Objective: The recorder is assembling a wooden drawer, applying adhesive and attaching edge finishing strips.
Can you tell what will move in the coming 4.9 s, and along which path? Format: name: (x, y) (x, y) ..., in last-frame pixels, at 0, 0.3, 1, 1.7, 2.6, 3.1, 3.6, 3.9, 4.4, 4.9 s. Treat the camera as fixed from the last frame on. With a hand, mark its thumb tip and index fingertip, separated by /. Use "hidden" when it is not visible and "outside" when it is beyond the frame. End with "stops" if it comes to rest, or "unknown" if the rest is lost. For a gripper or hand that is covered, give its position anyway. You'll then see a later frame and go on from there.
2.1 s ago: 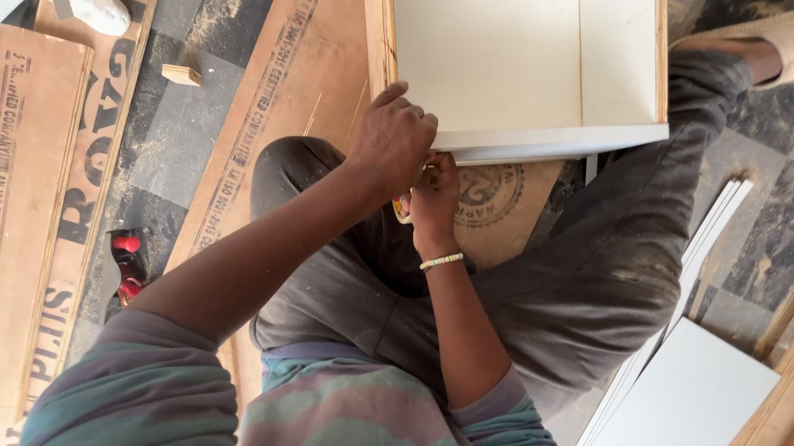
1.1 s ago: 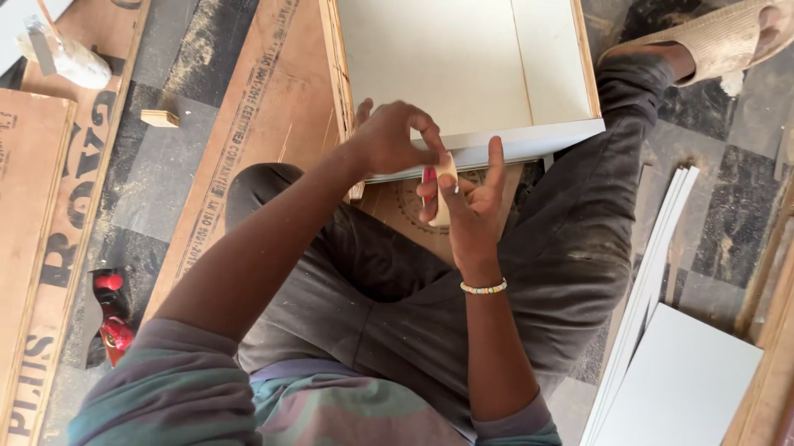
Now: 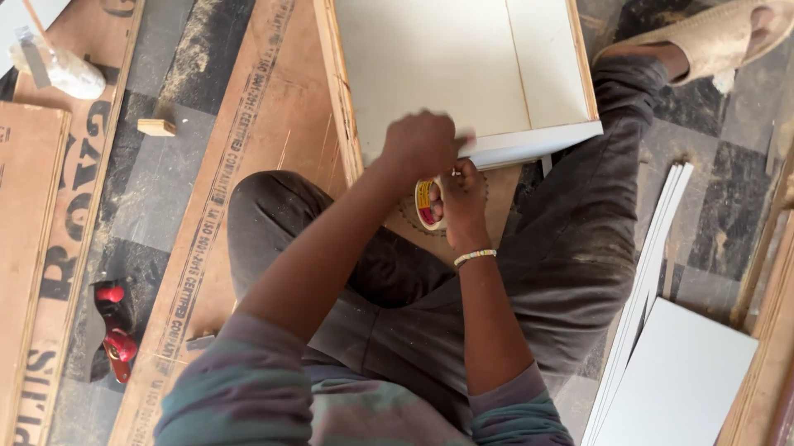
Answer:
masking tape roll: (431, 204) (429, 213) (482, 225) (448, 180) (439, 187) (440, 199) (510, 241) (504, 231) (476, 221) (475, 226)
white-lined wooden drawer: (457, 59) (451, 62) (438, 61) (428, 55) (428, 55) (428, 55) (404, 45) (420, 59) (445, 89) (445, 89)
left hand: (459, 145)/(436, 143) (444, 167)/(434, 156) (409, 150)/(409, 124) (469, 106)/(446, 114) (469, 151)/(454, 143) (467, 156)/(455, 149) (443, 167)/(436, 140) (435, 177)/(431, 154) (486, 192)/(457, 179) (481, 213)/(471, 197)
right hand: (442, 165)/(438, 169) (445, 170)/(435, 168) (475, 222)/(500, 195) (469, 155)/(477, 140) (458, 150)/(458, 150) (454, 171)/(454, 165) (514, 228)/(508, 232) (502, 228)/(510, 211) (475, 228)/(491, 196) (469, 226)/(497, 188)

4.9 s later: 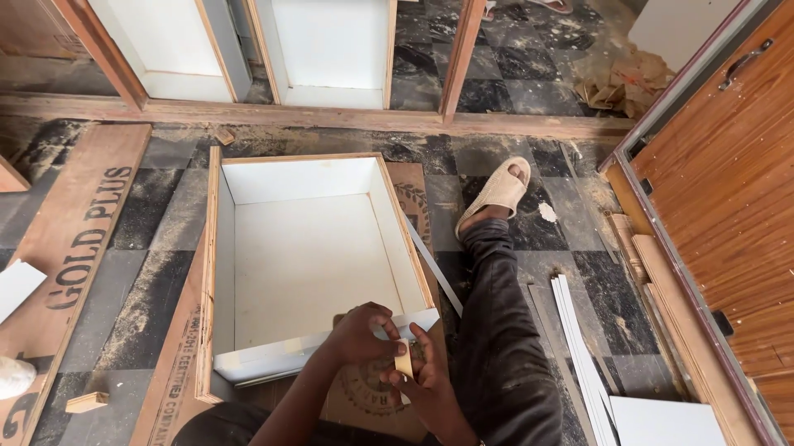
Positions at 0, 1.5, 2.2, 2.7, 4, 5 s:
masking tape roll: (403, 368) (406, 385) (408, 374) (418, 371) (428, 383) (443, 354)
white-lined wooden drawer: (315, 263) (315, 263) (315, 263) (315, 263) (334, 271) (335, 278)
left hand: (403, 353)/(393, 343) (398, 322)/(388, 321) (402, 312)/(390, 320) (417, 323)/(395, 324) (423, 334)/(408, 323) (445, 288)/(427, 292)
right hand: (393, 368)/(414, 328) (408, 359)/(407, 352) (414, 350)/(413, 345) (421, 337)/(425, 344) (421, 380)/(424, 383) (457, 327)/(456, 323)

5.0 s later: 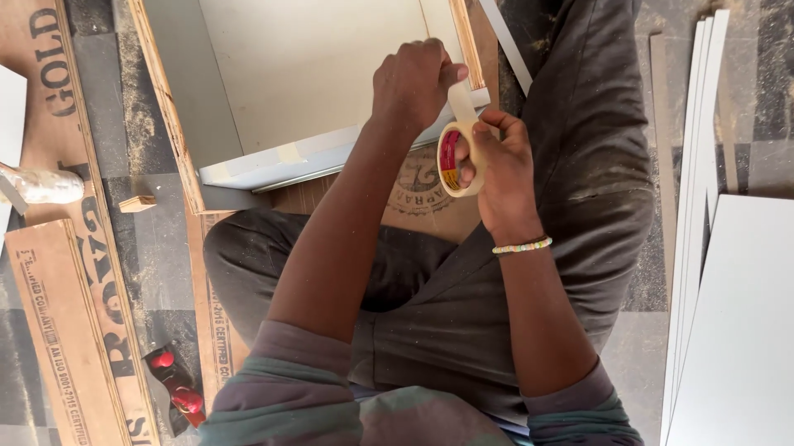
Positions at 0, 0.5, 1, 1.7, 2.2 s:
masking tape roll: (459, 160) (464, 163) (450, 174) (437, 204) (415, 219)
white-lined wooden drawer: (310, 68) (310, 68) (310, 68) (307, 56) (289, 67)
left hand: (466, 66)/(440, 74) (472, 86)/(443, 95) (463, 86)/(444, 101) (479, 129)/(451, 116) (462, 130)/(440, 107)
right hand: (479, 124)/(480, 117) (472, 125)/(476, 126) (461, 134)/(460, 139) (442, 182)/(447, 179) (414, 215)/(411, 194)

